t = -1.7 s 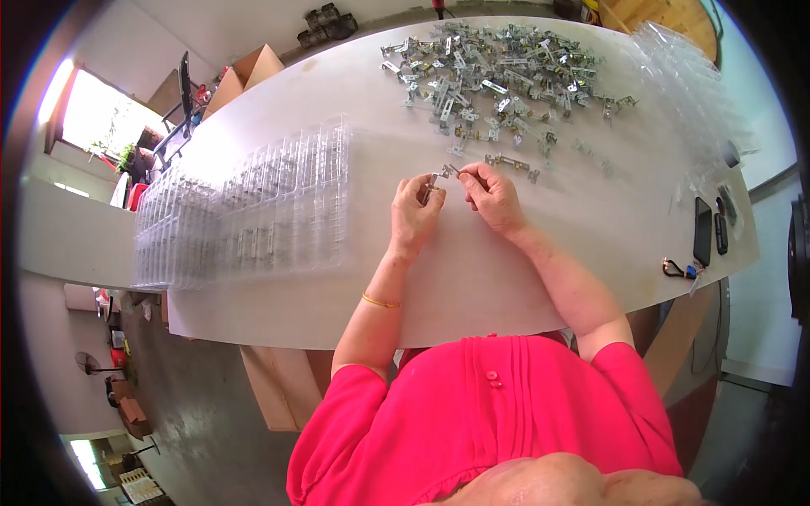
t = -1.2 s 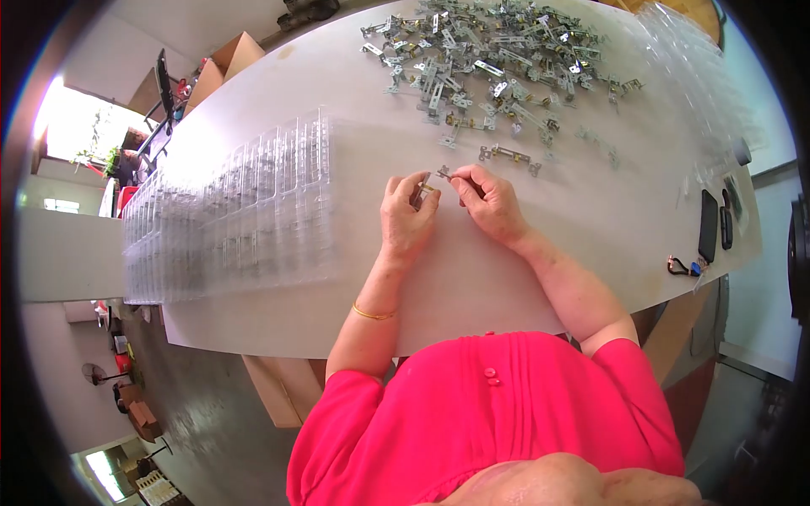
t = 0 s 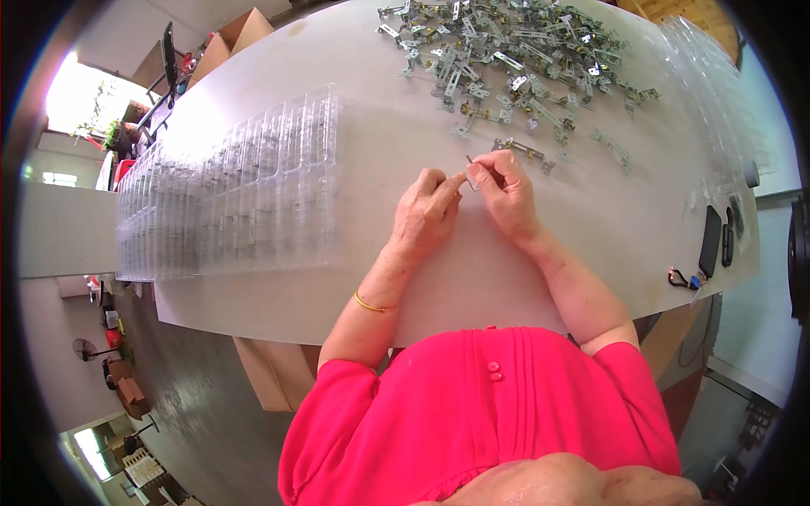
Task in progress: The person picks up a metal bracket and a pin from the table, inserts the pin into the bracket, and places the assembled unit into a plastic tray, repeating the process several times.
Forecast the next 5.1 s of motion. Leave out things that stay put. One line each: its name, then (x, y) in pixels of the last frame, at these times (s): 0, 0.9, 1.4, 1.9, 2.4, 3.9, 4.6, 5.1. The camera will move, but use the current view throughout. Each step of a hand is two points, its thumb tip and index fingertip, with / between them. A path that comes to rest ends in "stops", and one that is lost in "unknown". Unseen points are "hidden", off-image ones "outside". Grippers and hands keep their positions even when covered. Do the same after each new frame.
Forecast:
metal bracket: (458, 182) (442, 177) (454, 181) (444, 188) (454, 165) (449, 183) (438, 176) (440, 183)
thin metal pin: (471, 162) (464, 166) (467, 163) (470, 173) (482, 159) (458, 178) (467, 168) (460, 175)
left hand: (456, 196)/(463, 174) (446, 185)/(443, 160) (447, 191)/(453, 168) (451, 196)/(450, 177) (445, 192)/(448, 161) (445, 185)/(442, 196) (430, 173)/(441, 193) (440, 182)/(443, 198)
right hand: (474, 171)/(475, 167) (470, 172)/(470, 173) (479, 168)/(467, 169) (478, 178)/(477, 177) (495, 158)/(488, 160) (465, 189)/(466, 175) (471, 178)/(471, 179) (468, 182)/(469, 182)

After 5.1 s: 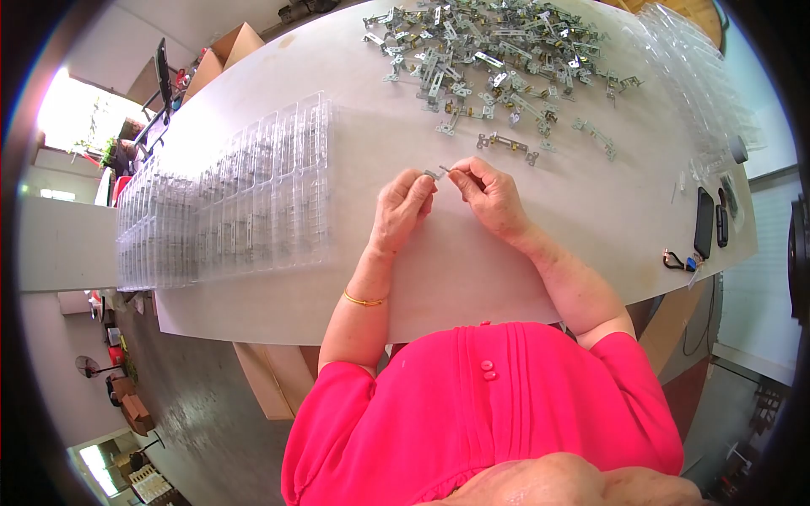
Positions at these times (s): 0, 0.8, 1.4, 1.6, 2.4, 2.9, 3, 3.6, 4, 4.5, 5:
metal bracket: (427, 178) (447, 191) (445, 171) (430, 164) (433, 178) (420, 175) (417, 175) (419, 168) (307, 174) (258, 220) (264, 228)
thin metal pin: (445, 170) (455, 160) (462, 151) (455, 154) (445, 173) (448, 164) stops
left hand: (427, 177)/(431, 193) (450, 195)/(437, 199) (434, 187)/(439, 187) (430, 180)/(427, 176) (437, 184)/(428, 171) (423, 178)/(413, 177) (422, 175)/(411, 172) (419, 176)/(409, 180) (306, 184)/(303, 195) (258, 227)/(255, 237) (265, 225)/(259, 232)
right hand: (453, 176)/(455, 176) (459, 168)/(453, 166) (469, 156)/(464, 152) (463, 164)/(461, 159) (455, 180)/(456, 183) (457, 173)/(456, 178) stops

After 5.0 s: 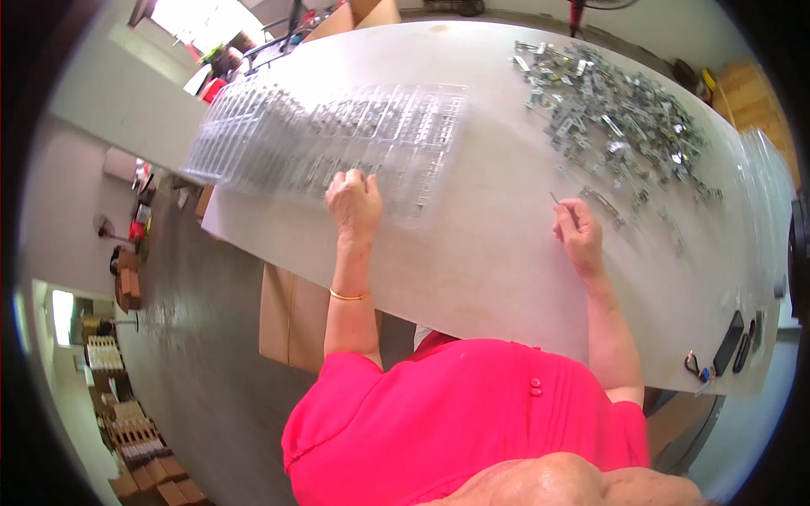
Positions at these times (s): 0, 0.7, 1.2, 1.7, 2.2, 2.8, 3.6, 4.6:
thin metal pin: (554, 199) (552, 217) (550, 229) (562, 195) (561, 196) (560, 196) (572, 191) (561, 193)
metal bracket: (605, 205) (605, 206) (590, 179) (533, 183) (531, 193) (541, 203) (533, 196) (545, 202)
left hand: (371, 175)/(362, 178) (606, 205)/(606, 198) (601, 194)/(599, 185) (543, 193)/(533, 191) (540, 203)/(534, 193) (541, 211)/(543, 198) stops
right hand: (558, 208)/(555, 210) (544, 230)/(544, 217) (544, 228)/(544, 224) (565, 207)/(562, 208) (565, 208)/(564, 205) (567, 205)/(565, 198) (573, 199)/(570, 200) (566, 206)/(557, 202)

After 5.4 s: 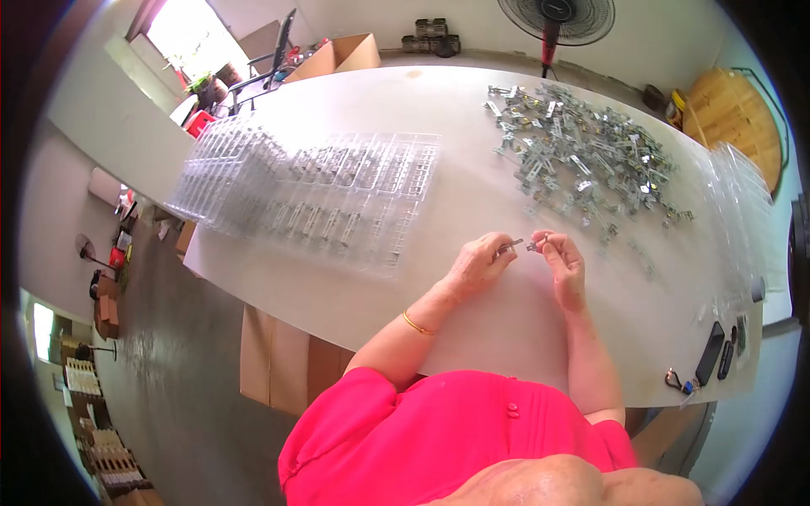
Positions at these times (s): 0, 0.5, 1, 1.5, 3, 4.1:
thin metal pin: (543, 240) (540, 238) (536, 239) (528, 240) (538, 235) (522, 243)
metal bracket: (514, 244) (516, 243) (512, 236) (503, 231) (509, 237) (521, 255)
left hand: (512, 256)/(510, 244) (513, 252)/(512, 233) (501, 232)/(515, 229) (497, 228)/(503, 244) (506, 235)/(507, 250) (516, 256)/(512, 259)
right hand: (545, 246)/(542, 244) (541, 245)/(538, 243) (539, 245)/(533, 244) (531, 247)/(526, 246) (540, 242)/(538, 242) (538, 250)/(525, 248)

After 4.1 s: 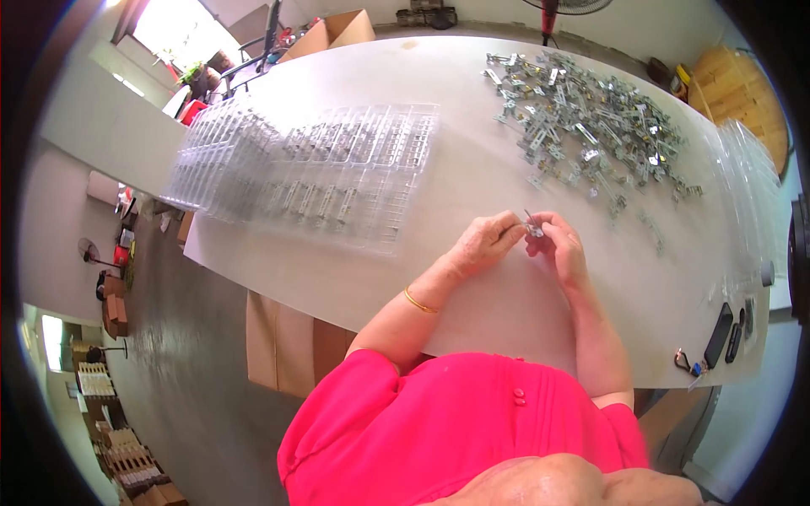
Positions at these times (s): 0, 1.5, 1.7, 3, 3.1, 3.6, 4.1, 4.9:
thin metal pin: (528, 215) (549, 205) (533, 209) (530, 215) (530, 214) (541, 207) stops
metal bracket: (526, 228) (518, 197) (519, 195) (510, 208) (510, 207) (508, 209) (495, 182) (363, 134)
left hand: (521, 228)/(517, 232) (513, 214)/(516, 213) (512, 212)/(513, 205) (505, 209)/(498, 209) (506, 209)/(499, 208) (509, 214)/(499, 207) (490, 192)/(484, 190) (362, 134)/(357, 139)
right hand: (545, 223)/(531, 221) (552, 212)/(548, 208) (542, 220)/(538, 213) (535, 224)/(533, 224) (536, 224)/(535, 224) (547, 215)/(541, 217) stops

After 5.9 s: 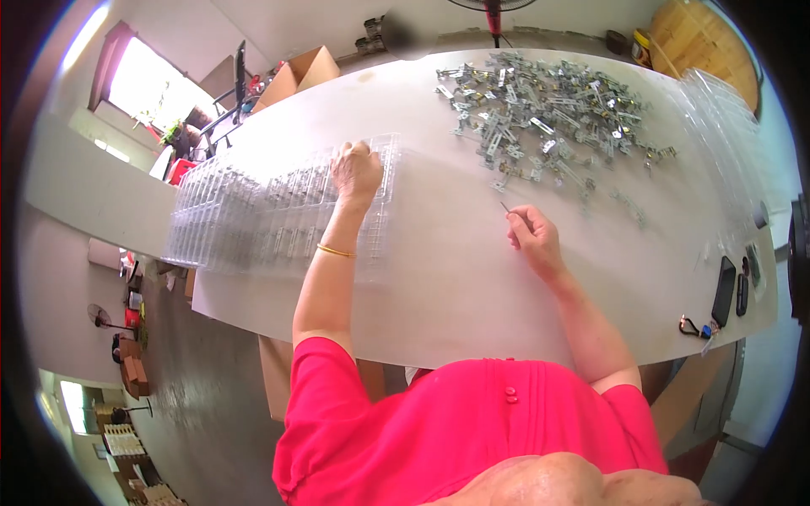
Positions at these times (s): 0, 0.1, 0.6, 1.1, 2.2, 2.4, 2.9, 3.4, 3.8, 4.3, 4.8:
thin metal pin: (505, 207) (507, 205) (510, 203) (516, 201) (522, 197) (523, 196) (471, 249) (479, 197) (479, 187) (484, 180) (489, 173)
metal bracket: hidden hidden hidden hidden (475, 202) (482, 197) (442, 176) (436, 203) stops
pile of metal brackets: (544, 115) (544, 115) (544, 115) (549, 119) (549, 140) (551, 138) (553, 145) (539, 135) (531, 136) stops
left hand: (375, 154)/(368, 156) (410, 151)/(404, 152) (495, 152)/(481, 147) (492, 166)/(481, 166) (478, 206)/(468, 201) (484, 203)/(476, 197) (438, 178)/(441, 182) (429, 202)/(435, 205) stops
right hand: (511, 215)/(508, 219) (513, 215)/(509, 218) (516, 213)/(513, 216) (520, 210)/(516, 213) (526, 207)/(522, 209) (526, 208)/(522, 209) (487, 250)/(485, 244) (494, 201)/(495, 201) (493, 191)/(493, 191) (486, 131)/(489, 134) (499, 175)/(503, 175)

